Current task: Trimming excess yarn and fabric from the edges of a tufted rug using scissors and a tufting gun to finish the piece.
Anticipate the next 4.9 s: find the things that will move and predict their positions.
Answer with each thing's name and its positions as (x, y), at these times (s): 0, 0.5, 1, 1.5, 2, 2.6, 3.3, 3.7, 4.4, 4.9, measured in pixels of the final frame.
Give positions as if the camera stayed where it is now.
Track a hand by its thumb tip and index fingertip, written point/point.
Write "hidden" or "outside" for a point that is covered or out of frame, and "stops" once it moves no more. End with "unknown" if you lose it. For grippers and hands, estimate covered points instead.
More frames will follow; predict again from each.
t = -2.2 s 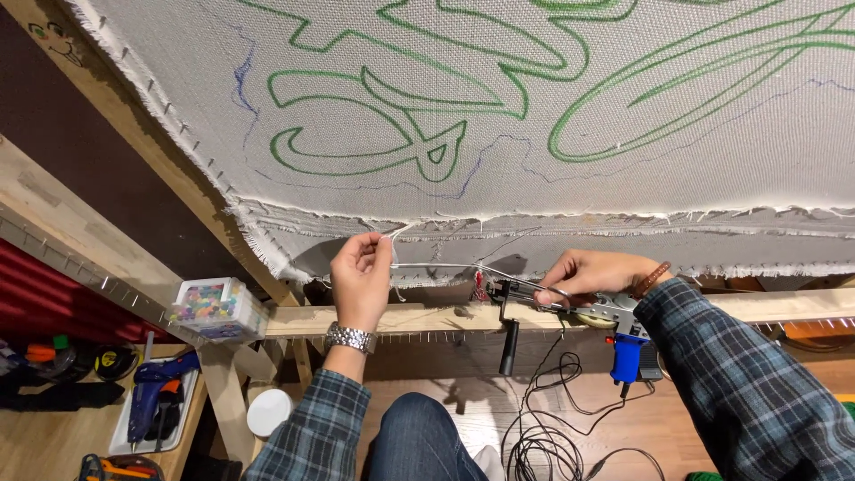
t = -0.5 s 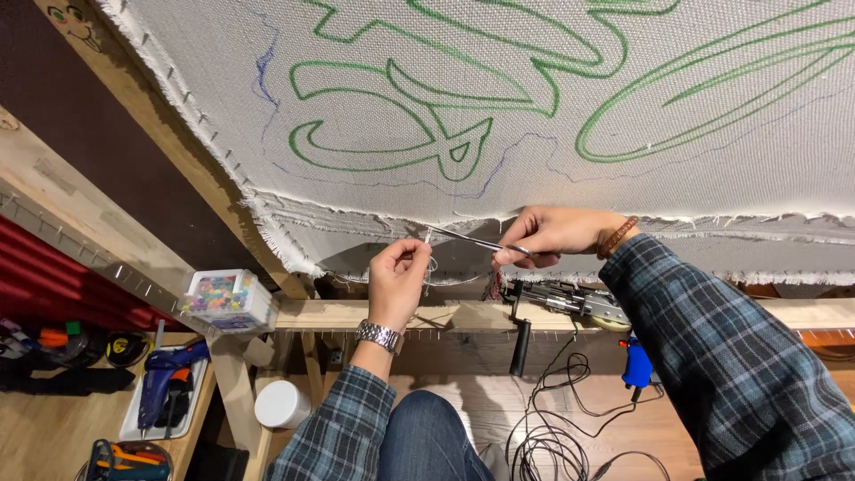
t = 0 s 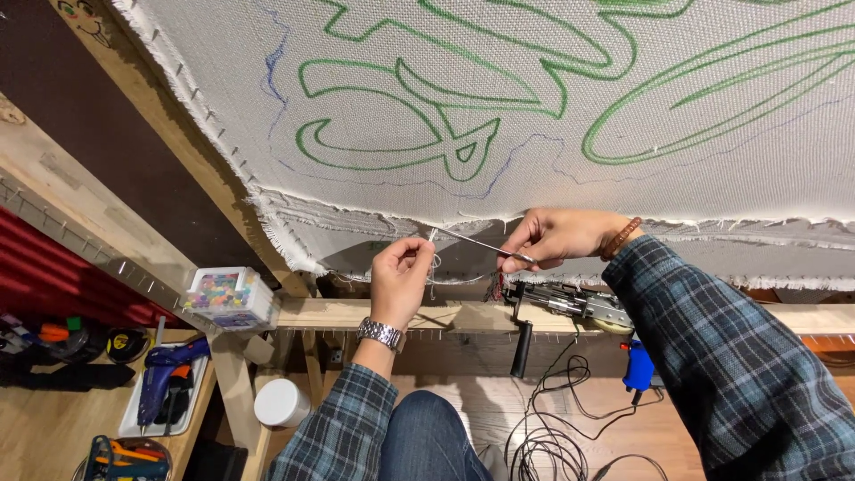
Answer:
silver scissors: (486, 246) (482, 244) (485, 245) (506, 248) (494, 274) (470, 289) (467, 257) (443, 254) (424, 248) (429, 244)
bunch of white threads: (432, 249) (432, 249) (432, 249) (389, 239) (265, 226) (316, 266) (371, 237) (358, 242) (377, 258) (364, 267)
left hand: (430, 247)/(432, 246) (432, 251)/(434, 249) (429, 252)/(432, 250) (390, 249)/(388, 240) (265, 225)/(262, 213) (308, 258)/(315, 244) (399, 217)/(387, 222) (374, 232)/(377, 230) (391, 257)/(395, 256) (340, 249)/(362, 253)
right hand: (501, 275)/(513, 282) (495, 269)/(516, 278) (501, 270)/(514, 279) (522, 276)/(535, 282) (512, 303)/(507, 303) (486, 316)/(486, 316) (478, 283)/(472, 287) (454, 278)/(448, 281) (438, 269)/(431, 276) (442, 265)/(448, 280)

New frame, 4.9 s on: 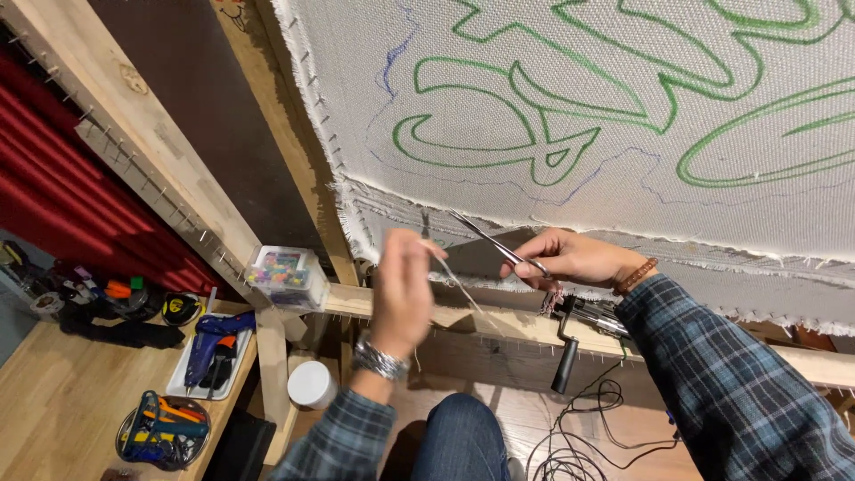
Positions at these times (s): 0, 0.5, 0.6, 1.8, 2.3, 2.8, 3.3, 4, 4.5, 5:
silver scissors: (501, 247) (495, 244) (495, 244) (491, 244) (461, 277) (478, 238) (551, 253) (772, 307) (845, 305) (827, 333)
bunch of white threads: (438, 262) (372, 236) (368, 236) (379, 262) (389, 279) (462, 310) (494, 312) (665, 273) (722, 220) (735, 301)
left hand: (419, 242)/(436, 248) (353, 202)/(361, 205) (348, 203)/(360, 207) (372, 224)/(378, 227) (362, 247)/(366, 254) (454, 296)/(464, 291) (493, 285)/(484, 312) (668, 232)/(683, 254) (752, 181)/(743, 194) (745, 261)/(736, 280)
right hand: (513, 269)/(516, 284) (507, 267)/(510, 282) (508, 269)/(512, 285) (488, 295)/(483, 288) (423, 319)/(432, 306) (436, 280)/(440, 268) (536, 291)/(548, 287) (750, 366)/(752, 361) (814, 363)/(808, 343) (747, 349)/(772, 345)

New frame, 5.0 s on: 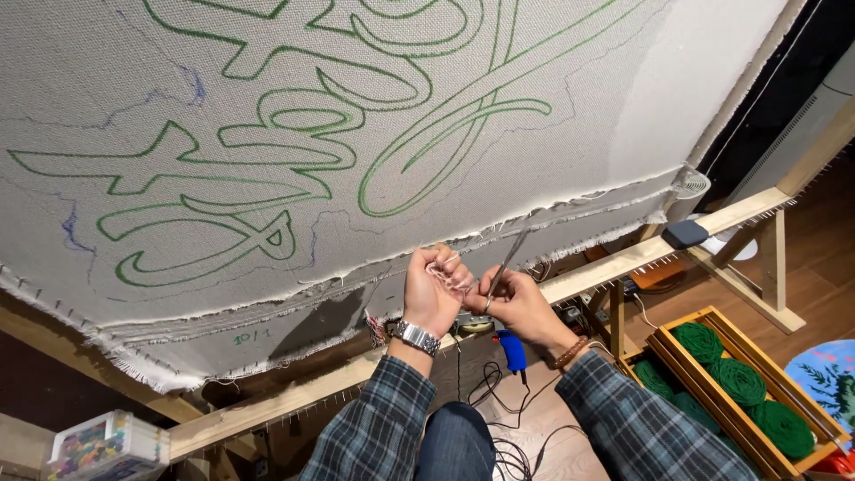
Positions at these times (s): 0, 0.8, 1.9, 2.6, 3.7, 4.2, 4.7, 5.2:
silver scissors: (502, 270) (514, 253) (449, 281) (415, 279) (415, 289) (484, 278) (546, 262) (564, 256)
bunch of white threads: (445, 277) (469, 309) (429, 325) (356, 308) (367, 322) (431, 308) (496, 280) (513, 279)
left hand: (437, 248)/(438, 262) (461, 295)/(468, 288) (400, 298)/(416, 310) (330, 279)/(361, 276) (362, 302)/(366, 304) (421, 273)/(433, 282) (492, 222)/(499, 238) (517, 232)/(522, 237)
right hand: (470, 303)/(484, 292) (481, 282)/(490, 275) (421, 313)/(425, 304) (432, 308)/(429, 287) (440, 316)/(436, 293) (503, 309)/(504, 285) (559, 296)/(560, 275) (574, 289)/(575, 269)

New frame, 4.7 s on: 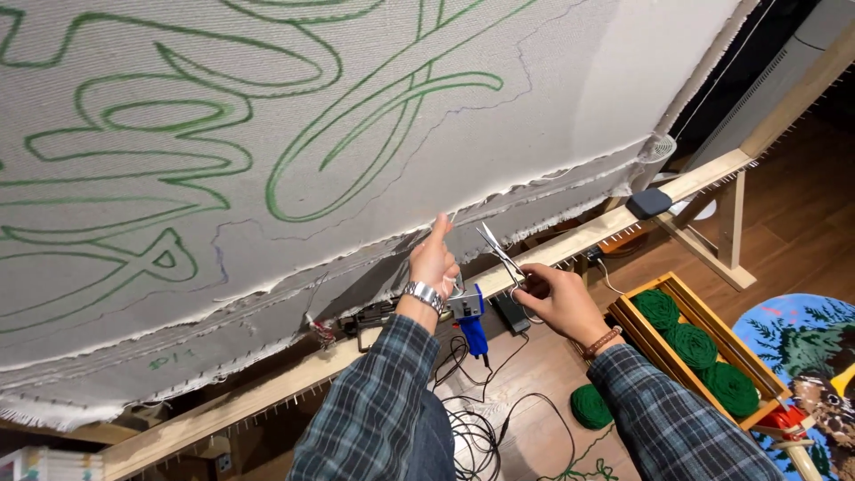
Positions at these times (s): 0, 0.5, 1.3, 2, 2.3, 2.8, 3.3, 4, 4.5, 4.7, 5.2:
silver scissors: (504, 257) (524, 249) (514, 235) (524, 220) (527, 211) (524, 211) (523, 210) (524, 208) (537, 222) (548, 220) (582, 220)
bunch of white threads: (450, 278) (469, 277) (465, 270) (469, 252) (478, 254) (478, 254) (476, 252) (475, 253) (486, 261) (488, 261) (512, 252)
left hand: (444, 215)/(454, 229) (472, 225)/(479, 228) (465, 215)/(472, 220) (481, 220)/(487, 223) (490, 227)/(495, 226) (490, 228)/(496, 227) (488, 229)/(494, 227) (488, 230)/(494, 229) (482, 238)/(482, 252) (479, 221)/(478, 250) (506, 216)/(517, 217)
right hand: (517, 295)/(519, 271) (533, 286)/(535, 262) (536, 267)/(536, 246) (540, 233)/(538, 239) (547, 223)/(541, 224) (553, 221)/(544, 222) (544, 222)/(541, 224) (545, 221)/(543, 224) (555, 241)/(560, 244) (566, 240)/(566, 245) (601, 241)/(596, 245)

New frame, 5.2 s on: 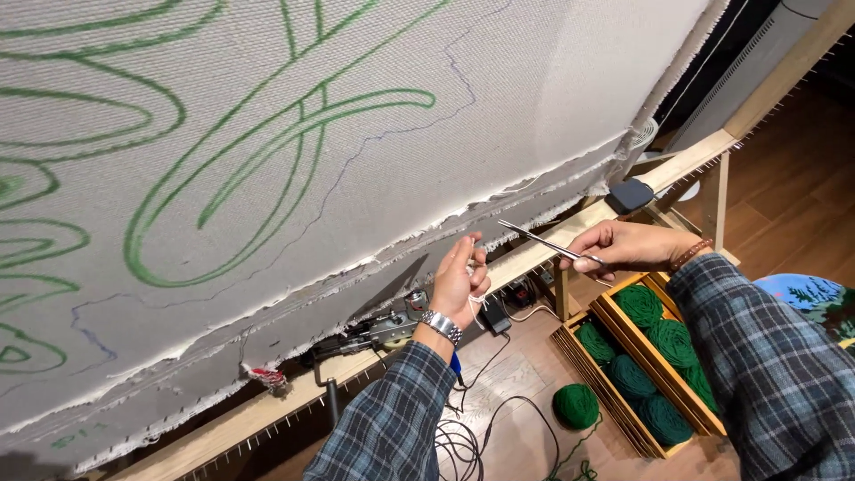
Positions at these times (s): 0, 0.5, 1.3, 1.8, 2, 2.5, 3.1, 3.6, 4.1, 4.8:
silver scissors: (549, 244) (583, 222) (607, 205) (565, 244) (540, 247) (520, 242) (522, 231) (520, 234) (528, 235) (491, 225)
bunch of white threads: (474, 279) (509, 244) (527, 239) (500, 272) (499, 284) (496, 305) (454, 245) (457, 259) (484, 282) (477, 272)
left hand: (466, 238)/(478, 238) (507, 214)/(518, 208) (528, 225)/(543, 232) (502, 262)/(513, 285) (501, 274)/(512, 300) (502, 296)/(511, 321) (484, 227)/(464, 232) (470, 245)/(484, 246) (475, 265)/(473, 284) (460, 248)/(476, 266)
right hand: (571, 269)/(565, 272) (598, 247)/(589, 249) (615, 230)/(606, 231) (584, 268)/(578, 270) (559, 266)/(561, 272) (543, 260)/(531, 267) (538, 254)/(534, 257) (540, 253)/(535, 257) (534, 269)/(533, 265) (489, 273)/(499, 254)

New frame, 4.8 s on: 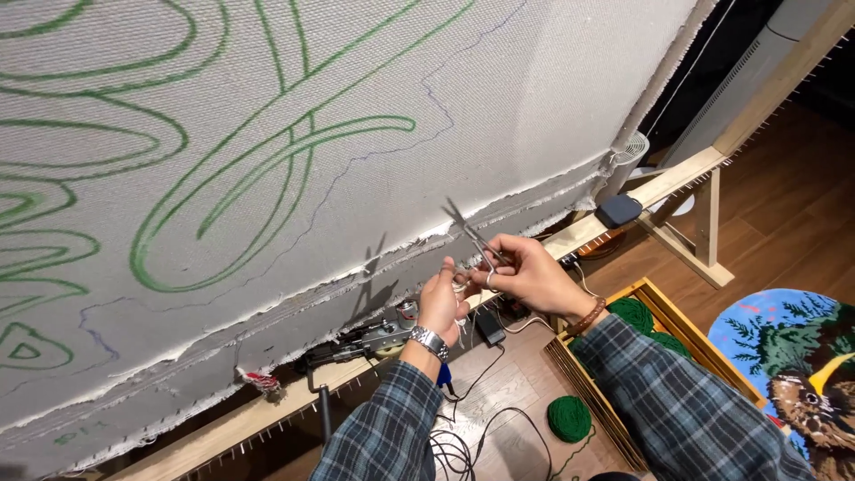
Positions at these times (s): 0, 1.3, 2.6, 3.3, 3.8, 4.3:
silver scissors: (472, 235) outside outside outside outside hidden
bunch of white threads: (462, 281) (747, 140) (716, 77) (774, 51) outside outside
left hand: (447, 258)/(461, 275) (695, 70)/(729, 92) (676, 19)/(704, 29) outside/(748, 6) outside outside
right hand: (469, 281)/(480, 263) outside outside outside outside outside

